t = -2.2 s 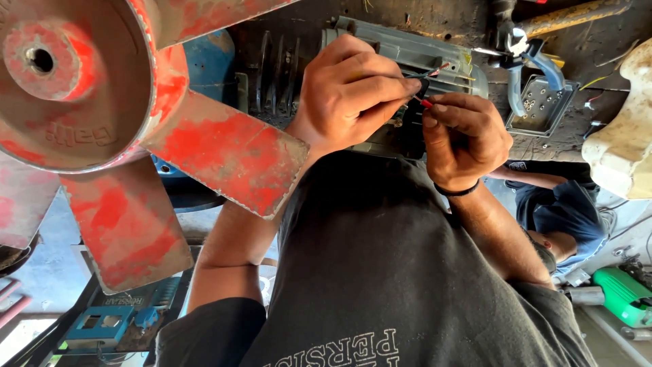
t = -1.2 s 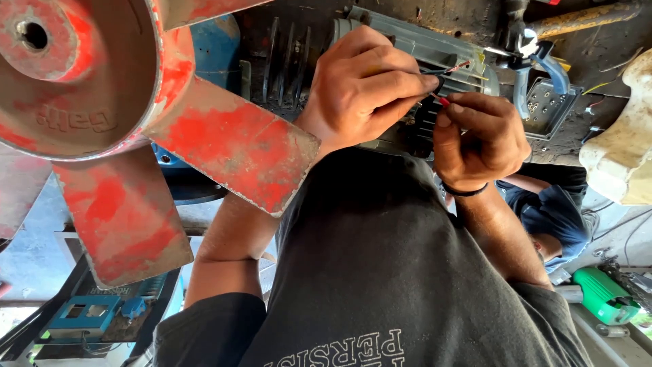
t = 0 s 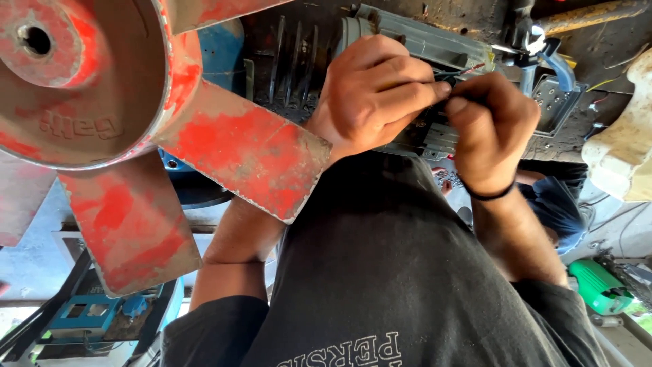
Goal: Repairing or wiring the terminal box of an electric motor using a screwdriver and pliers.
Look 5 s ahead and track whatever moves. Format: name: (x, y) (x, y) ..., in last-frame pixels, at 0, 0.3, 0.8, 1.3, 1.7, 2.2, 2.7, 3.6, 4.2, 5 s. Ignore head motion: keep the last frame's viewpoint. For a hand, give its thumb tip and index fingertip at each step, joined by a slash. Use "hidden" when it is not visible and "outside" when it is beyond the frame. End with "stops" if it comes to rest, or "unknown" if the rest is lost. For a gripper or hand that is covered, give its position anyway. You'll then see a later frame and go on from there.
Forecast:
right hand: (457, 101)/(453, 100) (506, 107)/(482, 89) (492, 108)/(497, 83) (475, 106)/(499, 65) (476, 108)/(512, 61) (464, 104)/(499, 61) (455, 105)/(491, 82) (452, 91)/(463, 83) (452, 93)/(460, 89) (448, 89)/(459, 91)

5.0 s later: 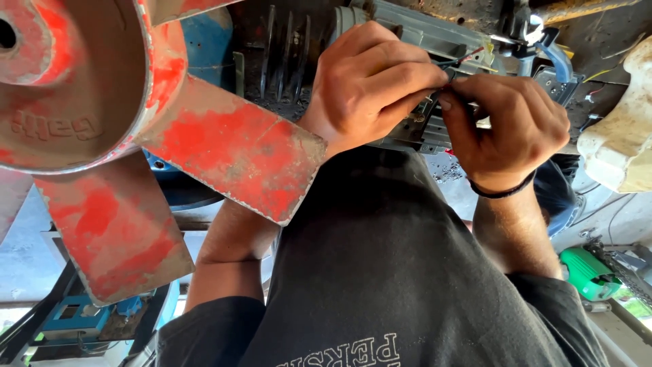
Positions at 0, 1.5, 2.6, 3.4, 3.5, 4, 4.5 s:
red insulated ring terminal: hidden hidden (448, 79) (453, 93) stops
bunch of blue motor lead wires: (451, 66) (454, 70) (457, 78) (470, 70) (470, 72) (469, 66) (471, 67)
left hand: (439, 74)/(443, 75) (429, 63)/(425, 56) (458, 82)/(461, 80) (460, 92)/(461, 90) (459, 91)/(460, 90) (457, 87)/(456, 84) (457, 81)/(457, 87)
right hand: (449, 83)/(461, 85) (559, 114)/(557, 104) (541, 106)/(536, 106) (498, 98)/(479, 103) (473, 95)/(469, 105) (459, 105)/(467, 103) (473, 96)/(477, 96)

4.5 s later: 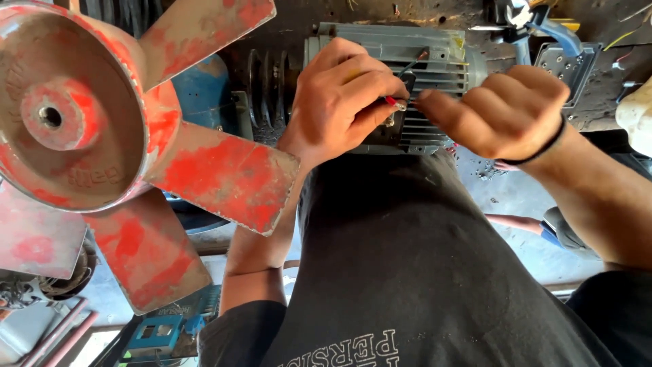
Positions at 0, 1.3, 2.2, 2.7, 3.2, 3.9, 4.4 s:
red insulated ring terminal: (394, 102) (394, 104) (390, 92) (391, 101) (400, 86) stops
red insulated ring terminal: hidden hidden (467, 143) hidden hidden (438, 178) (424, 165)
bunch of blue motor lead wires: (406, 73) (413, 75) (413, 80) (411, 81) (420, 76) (413, 80) (413, 80)
left hand: (400, 88)/(400, 94) (403, 88)/(404, 92) (403, 89)/(404, 88) (398, 90)/(402, 90) (410, 104)/(408, 66) (436, 182)/(430, 174) (419, 172)/(423, 163)
right hand: (428, 97)/(430, 97) (434, 94)/(433, 112) (471, 158)/(477, 144) (412, 103)/(427, 92) (435, 148)/(415, 159) (446, 190)/(449, 127) (426, 187)/(426, 174)

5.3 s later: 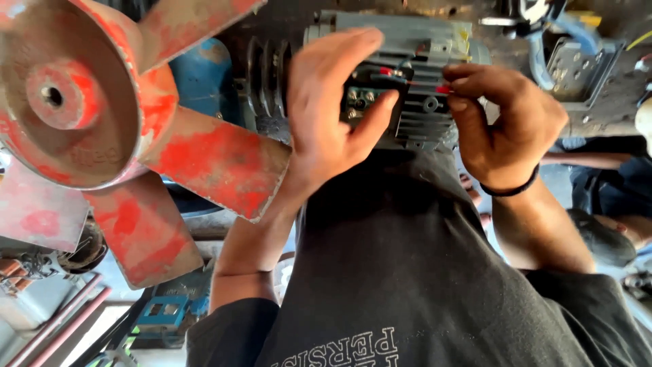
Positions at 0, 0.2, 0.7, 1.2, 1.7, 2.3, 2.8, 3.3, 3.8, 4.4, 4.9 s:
red insulated ring terminal: (389, 72) (386, 77) (385, 78) (384, 79) (386, 83) (386, 86) (387, 88) (387, 88) (389, 91) (387, 91) (392, 86)
red insulated ring terminal: (443, 90) (422, 87) (417, 87) (415, 89) (413, 89) (412, 93) (425, 94) (411, 94) hidden hidden hidden
left hand: (392, 91)/(378, 52) (393, 85)/(395, 57) (390, 81)/(395, 70) (389, 83)/(394, 72) (387, 84)/(392, 74) (387, 82)/(392, 78) stops
right hand: (453, 90)/(460, 90) (437, 85)/(442, 83) (433, 83)/(437, 83) (427, 86)/(434, 85) (425, 87)/(430, 82) (407, 91)/(411, 83) (403, 93)/(413, 87) (402, 97)/(416, 81) (398, 91)/(412, 91) (403, 90)/(415, 85) (406, 93)/(419, 85)

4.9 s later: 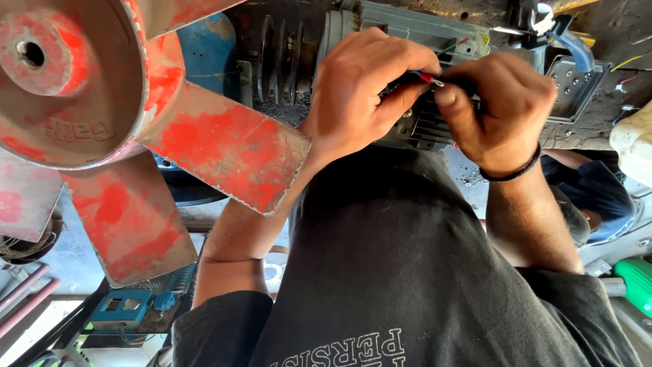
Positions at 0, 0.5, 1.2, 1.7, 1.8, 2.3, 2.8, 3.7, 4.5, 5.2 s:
red insulated ring terminal: (430, 79) (429, 80) (433, 78) (433, 79) (432, 79) (431, 81) (431, 70) (428, 77) (419, 62) (417, 54)
red insulated ring terminal: hidden hidden (449, 88) (448, 83) (448, 83) (447, 83) (446, 82) hidden (440, 68) (452, 71)
left hand: (424, 83)/(432, 72) (424, 81)/(429, 73) (434, 80)/(434, 76) (435, 76)/(427, 74) (436, 77)/(425, 76) (432, 79)/(420, 79) (431, 72)/(434, 67) (419, 72)/(424, 70) (428, 63)/(432, 57) (440, 72)/(439, 51)
right hand: (444, 88)/(450, 81) (441, 82)/(456, 83) (450, 90)/(463, 82) (447, 82)/(459, 82) (446, 83)/(458, 81) (448, 83)/(451, 89) (440, 89)/(458, 67) (441, 74)/(451, 77) (434, 68)/(447, 62) (433, 60)/(441, 36)

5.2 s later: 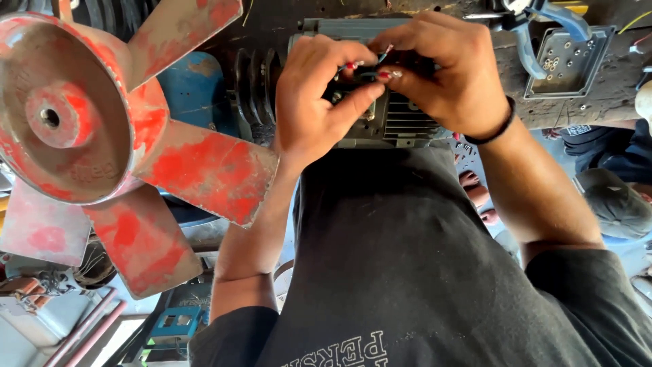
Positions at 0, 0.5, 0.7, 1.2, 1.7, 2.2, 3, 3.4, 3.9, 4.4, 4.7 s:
red insulated ring terminal: (352, 65) (351, 54) (355, 58) (386, 70) (387, 79) (386, 79) (383, 82) (380, 82) (385, 82) hidden hidden
red insulated ring terminal: (387, 75) (368, 47) (387, 65) (401, 67) (401, 80) (400, 79) (398, 81) (394, 78) (400, 81) hidden hidden
bunch of blue motor lead wires: (372, 67) (380, 67) (367, 69) (374, 78) (373, 88) (373, 88) (371, 89) (367, 89) (372, 89) (403, 65) (367, 67)
left hand: (379, 78)/(370, 59) (354, 57)/(351, 48) (369, 76)/(351, 36) (407, 80)/(398, 68) (403, 77)/(395, 76) (399, 77)/(394, 77) (399, 75)/(393, 79) (402, 74)/(392, 77) (408, 73)/(398, 77) (383, 48)/(386, 49) (388, 62)/(388, 48)
right hand: (374, 67)/(376, 44) (381, 73)/(387, 59) (395, 69)/(405, 57) (418, 69)/(420, 69) (423, 83)/(421, 96) (412, 88)/(421, 78) (413, 84)/(424, 84) (411, 80)/(419, 68) (425, 74)/(434, 108) (500, 97)/(495, 99) (490, 104)/(486, 108)

